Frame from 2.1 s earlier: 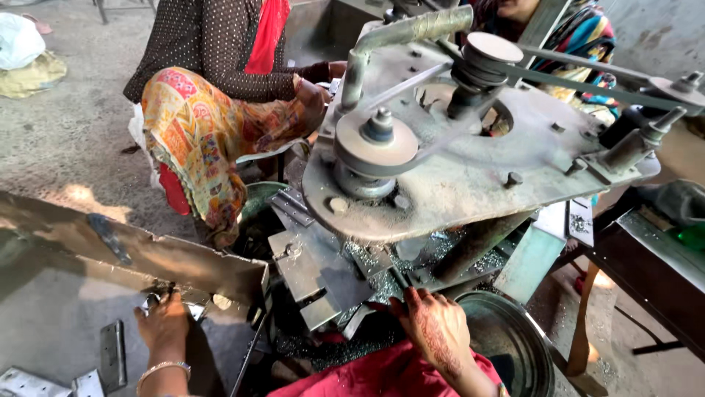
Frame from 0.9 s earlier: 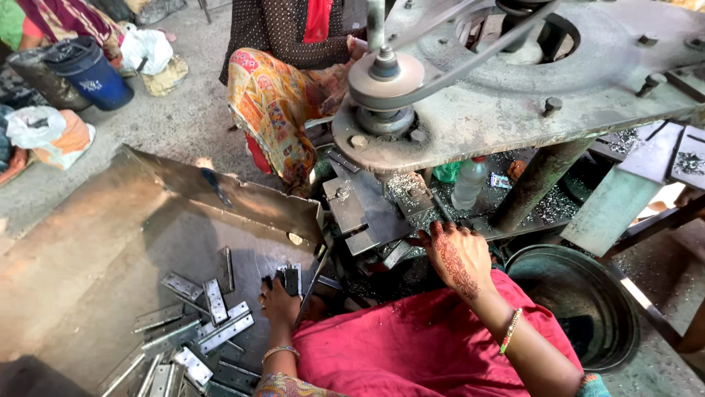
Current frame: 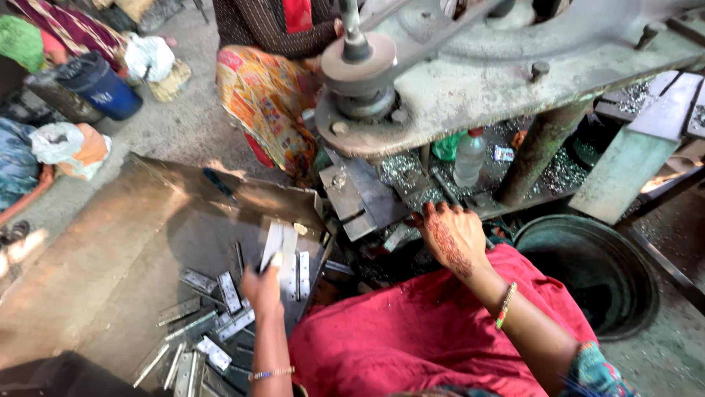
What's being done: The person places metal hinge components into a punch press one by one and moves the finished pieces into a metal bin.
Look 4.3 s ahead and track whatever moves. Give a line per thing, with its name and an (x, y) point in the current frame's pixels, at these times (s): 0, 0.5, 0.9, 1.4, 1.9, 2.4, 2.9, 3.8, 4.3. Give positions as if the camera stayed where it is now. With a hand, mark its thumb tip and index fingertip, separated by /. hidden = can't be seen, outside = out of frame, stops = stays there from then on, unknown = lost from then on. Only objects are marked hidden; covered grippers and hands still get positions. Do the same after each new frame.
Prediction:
steel butt hinge: (278, 247) (373, 212) (370, 194) (367, 201) (363, 185) (356, 182) (345, 176) (363, 186) (359, 182)
bent metal lever handle: (412, 223) (405, 227) (412, 218) (427, 243) (438, 243) (432, 252) (430, 246) (418, 232) (411, 228)
left hand: (278, 260)/(269, 251) (396, 235)/(387, 211) (396, 219)/(372, 197) (389, 217)/(368, 201) (370, 210)/(363, 197) (365, 196)/(359, 185) (350, 184)/(343, 172) (376, 217)/(363, 196) (369, 200)/(367, 192)
right hand: (416, 219)/(433, 215) (410, 220)/(425, 217) (419, 220)/(437, 223) (432, 247)/(453, 251) (440, 253)/(459, 258) (435, 251)/(457, 257) (433, 247)/(455, 255) (422, 233)/(442, 234) (413, 223)/(430, 230)

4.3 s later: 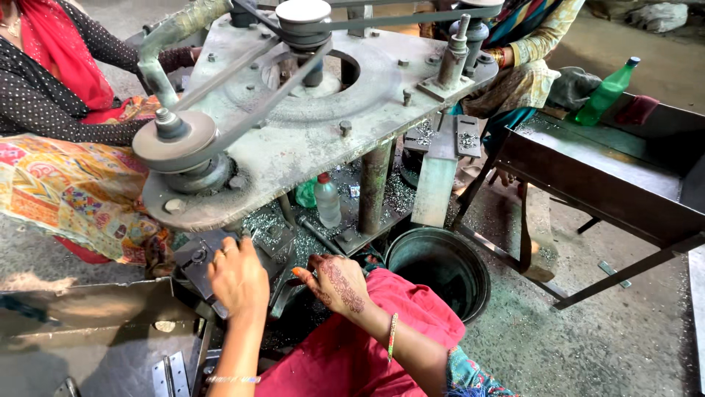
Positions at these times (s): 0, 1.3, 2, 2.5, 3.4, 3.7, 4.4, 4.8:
steel butt hinge: (233, 243) (233, 263) (230, 256) (220, 250) (199, 241) (220, 249) stops
bent metal lever handle: (295, 276) (301, 278) (301, 278) (295, 281) (332, 290) (319, 290) (295, 288) (301, 288)
left hand: (249, 258)/(245, 251) (273, 275)/(250, 267) (260, 271)/(248, 263) (260, 267)/(246, 260) (242, 255)/(230, 247) (226, 261)/(218, 250) (198, 381)/(168, 377) (196, 378)/(174, 372)
right hand: (295, 271)/(315, 271) (316, 281)/(341, 282) (317, 283)/(340, 280) (314, 287)/(338, 285) (342, 293)/(358, 294) (329, 290)/(339, 280) (302, 281)/(316, 270) (307, 279)/(323, 270)

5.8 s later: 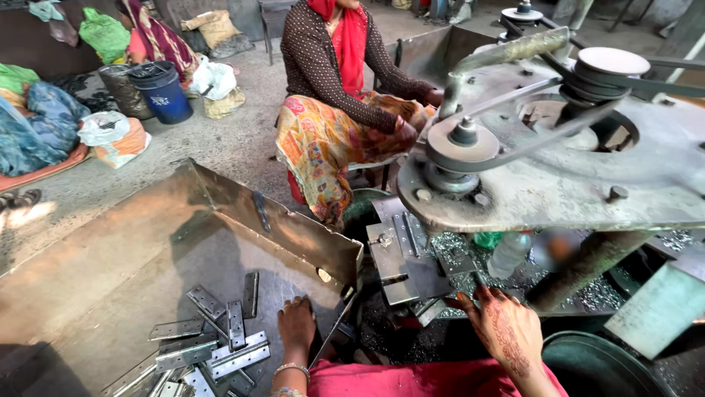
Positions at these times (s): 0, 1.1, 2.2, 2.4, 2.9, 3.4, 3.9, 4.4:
steel butt hinge: (410, 234) (410, 234) (410, 234) (408, 216) (408, 208) (405, 215) hidden hidden
steel butt hinge: (303, 312) (295, 350) (430, 271) (423, 254) (420, 242) (418, 245) (421, 231) (414, 232)
bent metal lever handle: (454, 303) (457, 301) (448, 297) (452, 298) (450, 286) (464, 319) (472, 317) (469, 324)
left hand: (306, 314)/(305, 303) (294, 353)/(292, 335) (439, 300)/(414, 277) (429, 279)/(409, 259) (417, 263)/(408, 250) (412, 264)/(406, 252) stops
right hand: (464, 300)/(480, 296) (465, 300)/(480, 299) (452, 294)/(473, 290) (463, 313)/(483, 312) (458, 306)/(483, 311) (469, 329)/(490, 334) (466, 331)/(487, 338) (470, 345)/(488, 350)

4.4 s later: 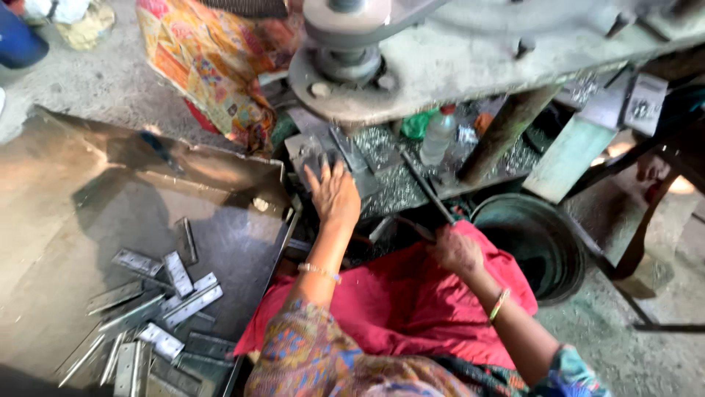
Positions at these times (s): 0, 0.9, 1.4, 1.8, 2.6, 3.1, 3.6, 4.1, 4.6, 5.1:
steel butt hinge: (338, 152) (329, 142) (342, 166) (354, 165) (348, 179) (349, 178) (350, 173) (335, 161) (329, 150) (328, 152)
bent metal lever handle: (416, 227) (417, 222) (394, 211) (390, 211) (394, 213) (412, 225) (419, 231) (415, 229) (413, 226) (409, 223)
left hand: (348, 181)/(342, 173) (338, 169)/(329, 160) (359, 200)/(339, 183) (347, 174)/(346, 164) (358, 194)/(344, 178) (360, 194)/(343, 178) (360, 193)/(346, 178) (356, 189)/(338, 177) (343, 171)/(332, 158) (343, 171)/(330, 158)
right hand: (419, 246)/(436, 245) (421, 242)/(437, 237) (399, 211)/(420, 207) (399, 209)/(420, 210) (398, 216)/(420, 214) (414, 238)/(434, 241) (422, 242)/(441, 242) (422, 245)/(439, 243) (415, 238)/(433, 235) (414, 230)/(438, 232)

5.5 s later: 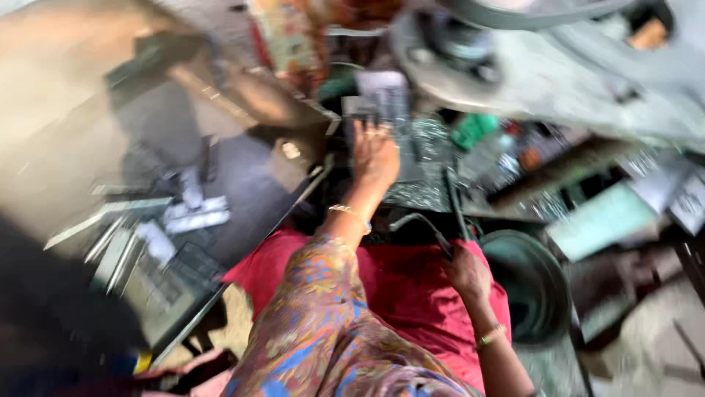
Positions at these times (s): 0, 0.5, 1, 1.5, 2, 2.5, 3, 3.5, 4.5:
steel butt hinge: (388, 115) (377, 110) (377, 110) (377, 110) (377, 110) (377, 110) (379, 107) (379, 101) (375, 101)
steel butt hinge: (191, 187) (182, 169) (195, 177) (259, 208) (384, 220) (394, 157) (390, 148) (390, 146) (387, 139)
bent metal lever handle: (436, 234) (429, 192) (417, 192) (398, 204) (437, 200) (419, 198) (421, 211) (426, 217) (420, 215)
left hand: (391, 145)/(388, 131) (222, 184)/(206, 180) (205, 188)/(203, 189) (274, 210)/(265, 199) (363, 211)/(364, 198) (380, 154)/(374, 141) (386, 174)/(382, 157) (384, 173)/(379, 156) (383, 166)/(377, 157)
right hand: (440, 255)/(455, 256) (464, 191)/(472, 204) (450, 189)/(455, 200) (414, 199)/(423, 197) (388, 226)/(384, 202) (427, 203)/(438, 198) (431, 235)/(444, 227) (429, 237)/(446, 239) (426, 235)/(443, 237)

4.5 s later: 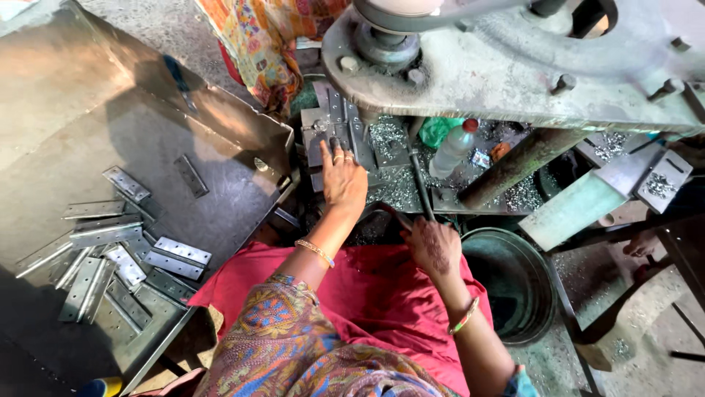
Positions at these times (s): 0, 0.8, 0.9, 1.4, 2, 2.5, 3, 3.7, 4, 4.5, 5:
steel butt hinge: (342, 107) (330, 86) hidden hidden hidden hidden hidden hidden hidden hidden hidden
steel butt hinge: (351, 143) (346, 120) (341, 126) (337, 120) (375, 131) (382, 169) (354, 169) (358, 157) (358, 158) (355, 141) (354, 125)
bent metal lever handle: (397, 216) (404, 219) (396, 216) (395, 226) (392, 207) (393, 213) (394, 212) (402, 219) (404, 228) (408, 227) (409, 220)
left hand: (356, 170)/(349, 162) (351, 152)/(346, 140) (347, 150)/(342, 139) (345, 142)/(339, 128) (375, 152)/(381, 136) (371, 197)/(389, 179) (372, 185)/(379, 174) (371, 187)/(353, 157) (365, 183)/(352, 166) (358, 170)/(350, 155) (362, 162)/(352, 147)

